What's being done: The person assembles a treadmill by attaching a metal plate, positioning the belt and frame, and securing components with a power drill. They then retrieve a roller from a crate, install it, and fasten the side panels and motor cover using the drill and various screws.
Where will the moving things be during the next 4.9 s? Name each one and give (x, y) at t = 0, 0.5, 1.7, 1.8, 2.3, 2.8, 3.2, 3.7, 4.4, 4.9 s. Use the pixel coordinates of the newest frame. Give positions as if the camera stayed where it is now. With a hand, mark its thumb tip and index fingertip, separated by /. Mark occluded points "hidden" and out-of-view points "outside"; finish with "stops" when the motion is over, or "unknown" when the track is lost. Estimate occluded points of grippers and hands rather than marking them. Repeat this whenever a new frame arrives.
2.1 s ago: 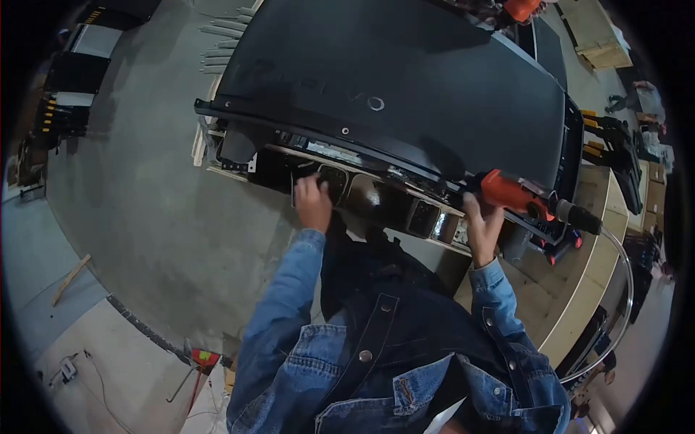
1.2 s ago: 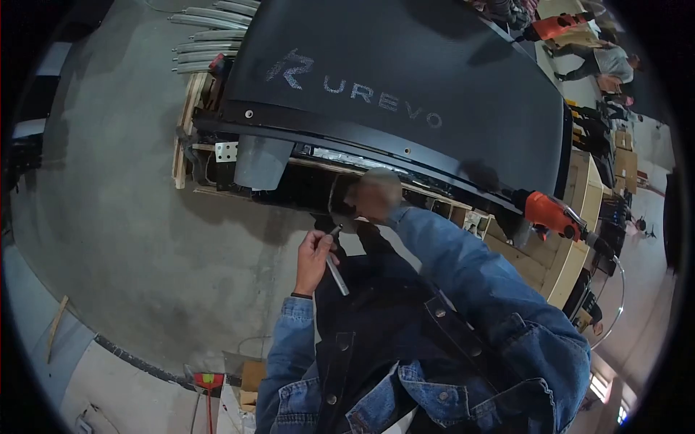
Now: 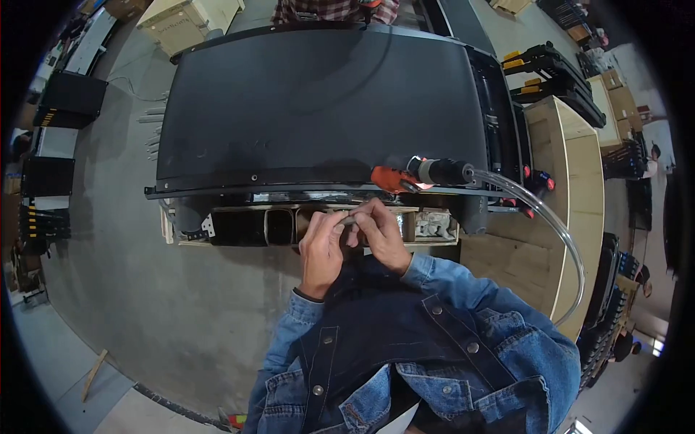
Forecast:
orange pneumatic screwdriver: (400, 179) (402, 170) (366, 155) (365, 156) (368, 159) (374, 166) (381, 164) (424, 202) (444, 238) (434, 237)
flat silver metal bar: (340, 255) (359, 245) hidden hidden hidden hidden (243, 221) (249, 230) stops
left hand: (341, 223)/(342, 215) (359, 199)/(362, 205) (372, 187)/(377, 185) (368, 185)/(376, 183) (370, 183)/(376, 180) (362, 193)/(358, 190) (246, 226)/(241, 221) (353, 231)/(345, 217) (347, 234)/(350, 225) (339, 218)/(338, 222)
right hand: (357, 217)/(353, 218) (392, 167)/(410, 128) (373, 169)/(377, 144) (372, 171)/(376, 147) (374, 174)/(377, 150) (370, 169)/(384, 128) (376, 161)/(385, 133) (428, 199)/(439, 177) (438, 238)/(452, 220) (430, 235)/(444, 218)

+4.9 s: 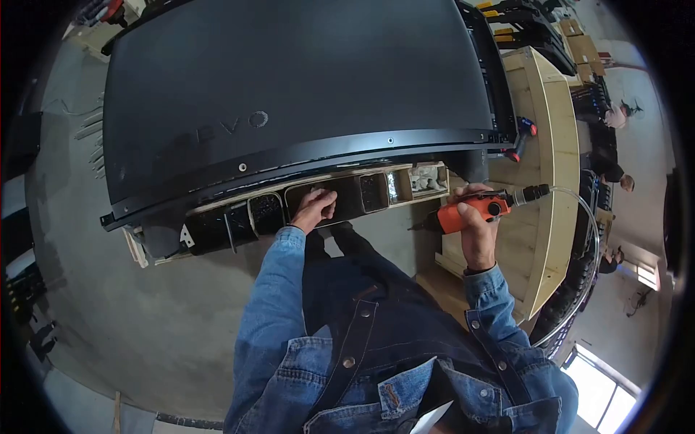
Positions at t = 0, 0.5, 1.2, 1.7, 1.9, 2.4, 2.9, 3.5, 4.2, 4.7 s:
orange pneumatic screwdriver: (474, 210) (484, 207) (519, 191) (558, 149) (548, 135) (536, 138) (548, 142) (560, 155) (542, 169) (496, 169)
left hand: (334, 195)/(333, 198) (348, 206)/(349, 204) (471, 196)/(467, 191) (488, 134)/(493, 147) (482, 147)/(487, 155) (478, 174)/(482, 179) (441, 198)/(438, 193) (435, 198)/(437, 193) (456, 196)/(458, 191) (416, 203)/(409, 198)
right hand: (465, 207)/(473, 186) (481, 202)/(486, 180) (524, 180)/(520, 175) (550, 143)/(557, 130) (532, 139)/(538, 123) (520, 140)/(526, 124) (536, 147)/(541, 129) (547, 167)/(554, 149) (548, 161)/(544, 143) (502, 155)/(495, 144)

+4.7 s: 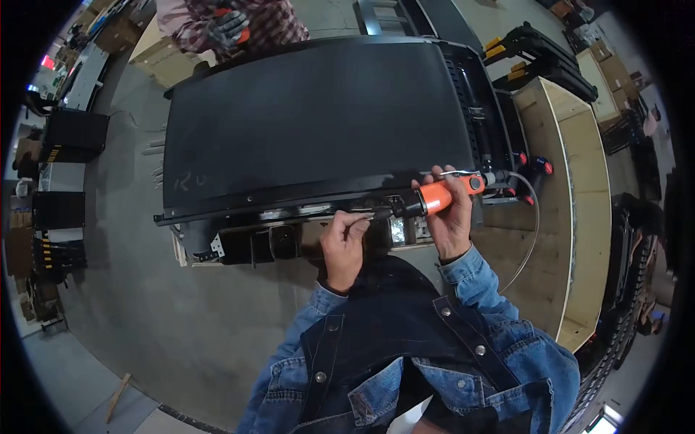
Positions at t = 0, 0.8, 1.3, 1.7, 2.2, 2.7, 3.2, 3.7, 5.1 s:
orange pneumatic screwdriver: (447, 192) (238, 178) (227, 181) (221, 186) (217, 179) (229, 175) (217, 184) (145, 198) (141, 183)
left hand: (365, 219)/(363, 217) (246, 195)/(259, 205) (255, 224)/(265, 224) (257, 229)/(266, 226) (238, 245)/(245, 238) (215, 240)/(222, 233) (181, 235)/(184, 231) (170, 211)/(171, 218) (201, 207)/(217, 213)
right hand: (450, 177)/(448, 169) (213, 189)/(212, 166) (209, 203)/(201, 189) (205, 211)/(196, 194) (199, 212)/(189, 189) (193, 183)/(196, 154) (188, 180)/(200, 166) (129, 209)/(127, 189) (121, 202)/(124, 185)

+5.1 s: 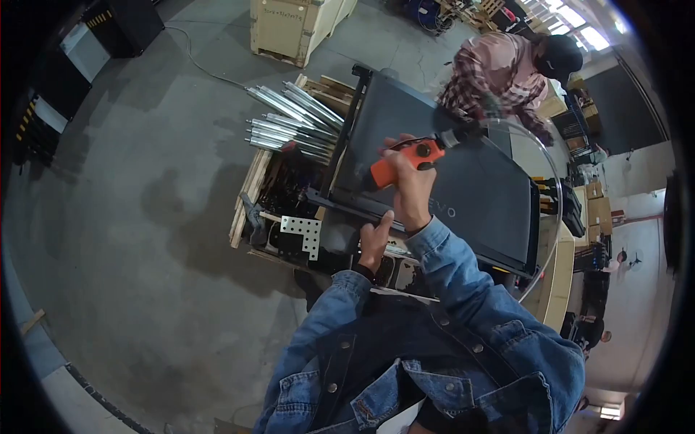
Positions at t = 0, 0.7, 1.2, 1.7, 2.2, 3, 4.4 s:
orange pneumatic screwdriver: (406, 161) (486, 323) (478, 302) (472, 288) stops
steel roller with black pulley: hidden hidden hidden hidden (500, 377) (543, 379) (557, 295)
left hand: (390, 213)/(389, 225) (418, 279)/(419, 275) (441, 297)/(439, 299) (524, 308)/(519, 306) (534, 328)/(530, 328) (542, 374)/(545, 379) (559, 299)/(556, 297)
right hand: (387, 160)/(391, 144) (481, 319)/(484, 318) (483, 299)/(482, 291) (498, 313)/(496, 310) (506, 371)/(502, 374) (546, 382)/(543, 377) (553, 261)/(550, 260)

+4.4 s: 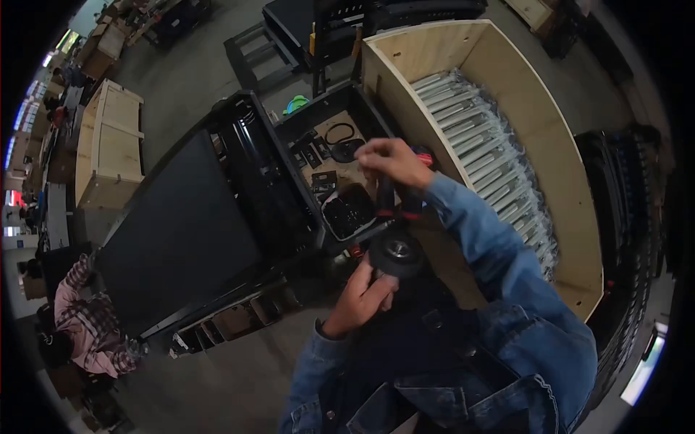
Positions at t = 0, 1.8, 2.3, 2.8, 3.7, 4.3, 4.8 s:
steel roller with black pulley: (391, 263) hidden (262, 200) (172, 117) (208, 205) (212, 193) (226, 175)
left hand: (396, 276)/(403, 261) (312, 272)/(315, 260) (270, 195)/(266, 181) (184, 148)/(173, 141) (231, 294)/(231, 292) (257, 284)/(258, 285) (265, 272)/(263, 276)
right hand: (366, 162)/(362, 163) (327, 281)/(344, 258) (275, 221)/(257, 174) (211, 60)/(229, 66) (157, 157)/(180, 141) (170, 127)/(191, 127) (205, 104)/(222, 109)

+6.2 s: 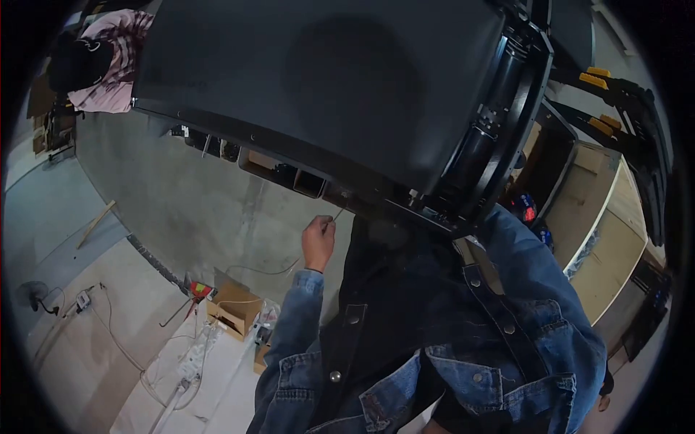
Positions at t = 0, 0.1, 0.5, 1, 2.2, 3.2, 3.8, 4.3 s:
black and red cordless drill: (543, 237) (543, 237) (543, 237) (543, 237) (543, 237) (543, 237) (543, 237) (531, 260)
long dark bolt: (335, 216) (326, 205) hidden hidden (417, 240) (428, 211) hidden hidden
left hand: (330, 222)/(328, 218) (329, 206)/(327, 202) (359, 202)/(353, 193) (351, 187)/(345, 187) (408, 249)/(414, 240) (400, 210)/(411, 207) (397, 212)/(417, 218) (401, 211)/(421, 211)
right hand: (462, 197)/(467, 194) (464, 197)/(468, 194) (479, 201)/(483, 198) (467, 265)/(464, 258) (418, 245)/(415, 238) (416, 225)/(420, 221) (457, 248)/(465, 246) (517, 250)/(524, 253)

